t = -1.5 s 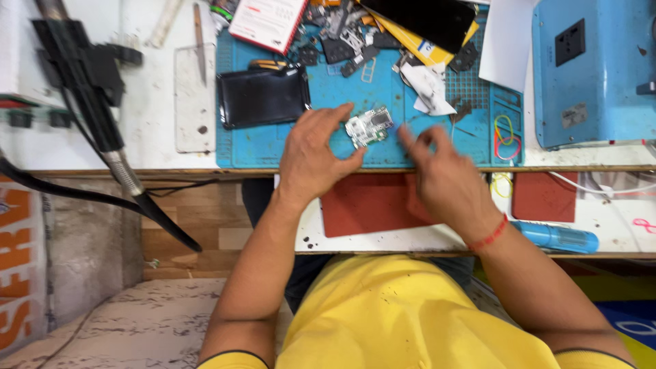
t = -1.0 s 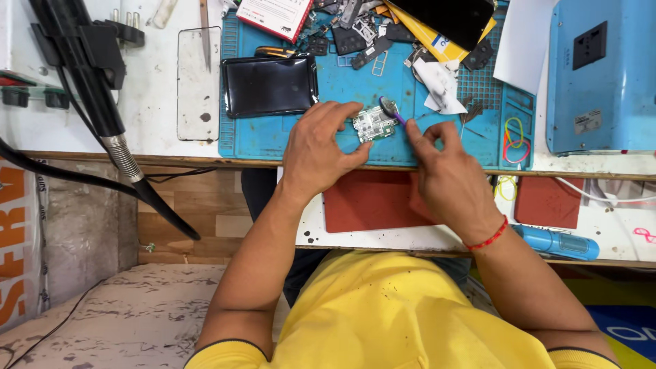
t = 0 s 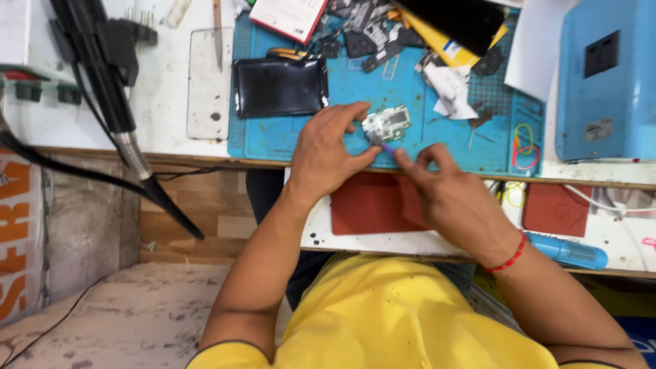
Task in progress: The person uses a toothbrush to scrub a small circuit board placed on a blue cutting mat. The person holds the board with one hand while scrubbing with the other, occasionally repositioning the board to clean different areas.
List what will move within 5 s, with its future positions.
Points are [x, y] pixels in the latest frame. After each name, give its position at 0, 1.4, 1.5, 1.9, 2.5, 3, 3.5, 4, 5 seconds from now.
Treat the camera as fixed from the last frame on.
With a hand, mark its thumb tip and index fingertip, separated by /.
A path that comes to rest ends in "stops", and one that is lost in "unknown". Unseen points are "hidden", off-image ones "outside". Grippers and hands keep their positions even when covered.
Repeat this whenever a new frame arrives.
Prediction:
purple toothbrush: [388, 149] [413, 117] [387, 146] [408, 142] [409, 115] [389, 137] [396, 139] [394, 141] [399, 146]
left hand: [376, 147]/[368, 100] [379, 150]/[372, 104] [378, 149]/[371, 106] [379, 150]/[370, 106] [377, 150]/[368, 108] [379, 151]/[367, 101] [368, 122]/[356, 90] [382, 145]/[372, 104] [383, 146]/[378, 106]
right hand: [421, 180]/[393, 144] [430, 161]/[416, 126] [420, 176]/[396, 145] [427, 181]/[413, 142] [428, 160]/[414, 125] [417, 175]/[393, 139] [420, 178]/[408, 142] [420, 178]/[407, 142] [437, 188]/[413, 141]

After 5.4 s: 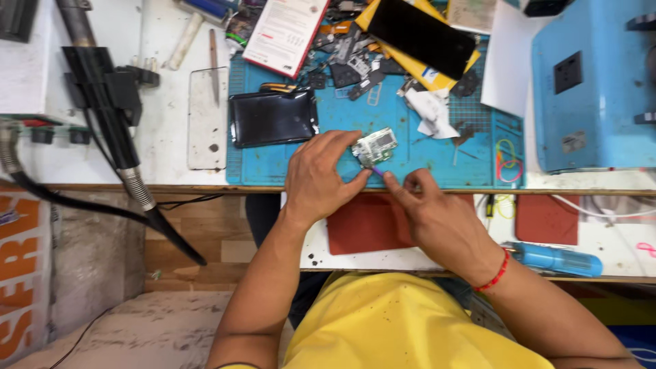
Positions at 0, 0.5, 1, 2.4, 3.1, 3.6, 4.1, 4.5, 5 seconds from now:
purple toothbrush: [378, 171] [382, 154] [398, 148] [398, 142] [392, 160] [397, 173] [378, 155] [401, 156] [401, 135]
left hand: [367, 171]/[358, 132] [368, 166]/[358, 129] [368, 189]/[364, 165] [369, 174]/[352, 146] [374, 174]/[356, 148] [372, 174]/[354, 145] [371, 172]/[347, 141] [373, 171]/[352, 139] [377, 172]/[353, 149]
right hand: [412, 199]/[386, 166] [406, 191]/[391, 159] [426, 190]/[407, 152] [425, 196]/[405, 153] [422, 203]/[401, 164] [426, 199]/[400, 167] [403, 193]/[381, 155] [430, 187]/[409, 153] [425, 179]/[407, 143]

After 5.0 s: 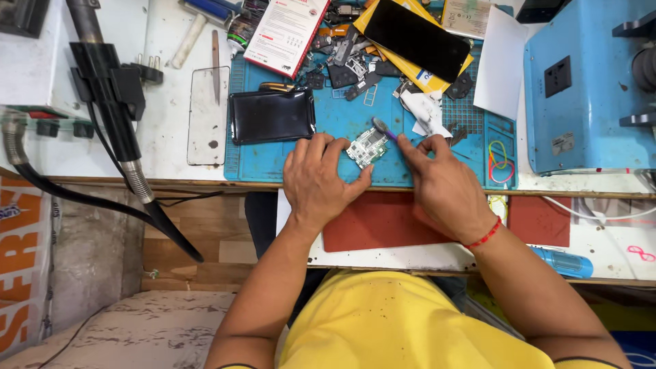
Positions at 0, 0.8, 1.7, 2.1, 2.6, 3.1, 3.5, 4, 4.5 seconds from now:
small circuit board: [367, 147] [369, 150] [366, 149] [362, 145] [361, 150] [367, 151] [362, 148] [360, 159] [364, 149]
purple toothbrush: [392, 135] [370, 171] [379, 160] [387, 136] [379, 161] [373, 170] [380, 144] [379, 178] [369, 173]
left hand: [369, 170]/[347, 148] [366, 175]/[348, 146] [364, 169]/[349, 140] [363, 169]/[349, 142] [363, 169]/[348, 141] [365, 175]/[345, 140] [363, 169]/[341, 138] stops
right hand: [414, 178]/[397, 143] [401, 194]/[379, 166] [403, 191]/[386, 156] [413, 174]/[390, 143] [409, 197]/[388, 161] [412, 193]/[380, 164] [406, 197]/[388, 147] [410, 200]/[380, 168] [401, 200]/[378, 170]

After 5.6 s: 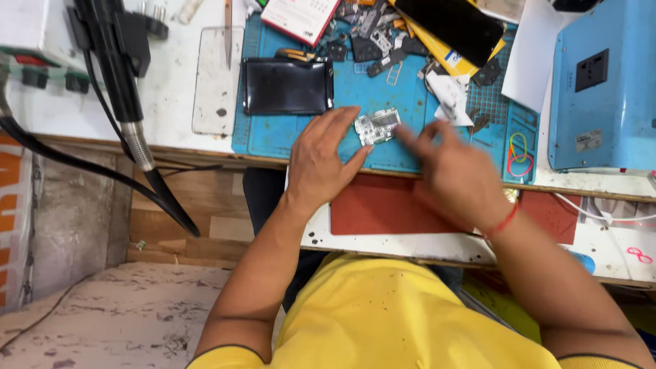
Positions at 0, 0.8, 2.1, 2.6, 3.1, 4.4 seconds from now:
small circuit board: [377, 126] [378, 121] [374, 126] [374, 113] [372, 116] [381, 124]
purple toothbrush: [396, 128] [373, 141] [385, 133] [390, 132] [373, 137] [390, 149]
left hand: [368, 149]/[356, 108] [368, 148]/[357, 103] [368, 148]/[355, 120] [367, 158]/[361, 128] [372, 178]/[361, 138] [375, 152]/[364, 102]
right hand: [426, 176]/[400, 133] [421, 149]/[380, 133] [406, 181]/[394, 135] [401, 186]/[394, 130] [407, 164]/[381, 129] [414, 179]/[398, 146]

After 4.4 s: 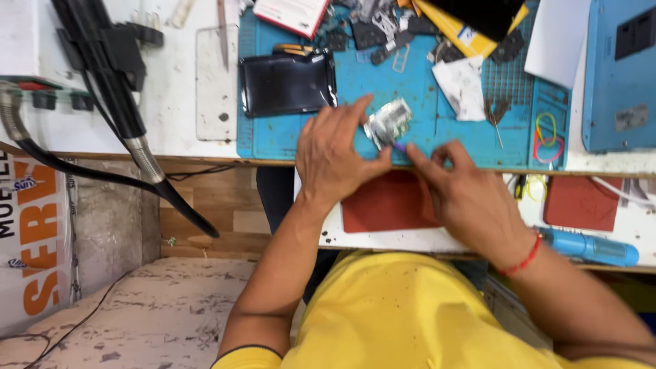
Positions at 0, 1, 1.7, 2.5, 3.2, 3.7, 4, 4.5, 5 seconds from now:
small circuit board: [388, 122] [382, 128] [376, 121] [378, 140] [378, 133] [379, 131] stops
purple toothbrush: [400, 148] [397, 143] [391, 138] [398, 138] [399, 136] [397, 124] [403, 149] [397, 148] [389, 148]
left hand: [384, 151]/[369, 101] [381, 153]/[360, 125] [383, 181]/[365, 144] [381, 195]/[377, 165] [380, 192]/[375, 160] [379, 187]/[375, 156] [381, 168]/[358, 133] [378, 159]/[355, 130] [380, 153]/[356, 125]
right hand: [427, 177]/[407, 144] [430, 176]/[409, 143] [423, 172]/[399, 140] [427, 171]/[402, 142] [426, 176]/[400, 141] [430, 165]/[407, 127] [432, 182]/[410, 146] [432, 184]/[408, 149] [419, 175]/[394, 137]

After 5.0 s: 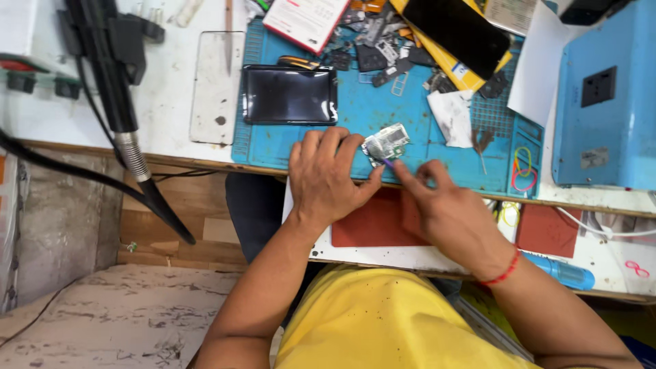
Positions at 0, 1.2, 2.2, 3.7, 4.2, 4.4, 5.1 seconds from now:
purple toothbrush: [388, 162] [387, 158] [391, 158] [404, 142] [407, 134] [401, 151] [388, 168]
right hand: [415, 190]/[395, 152] [410, 190]/[392, 154] [427, 192]/[402, 152] [429, 184]/[409, 146] [426, 176]/[411, 140] [425, 196]/[408, 157] [414, 205]/[397, 167]

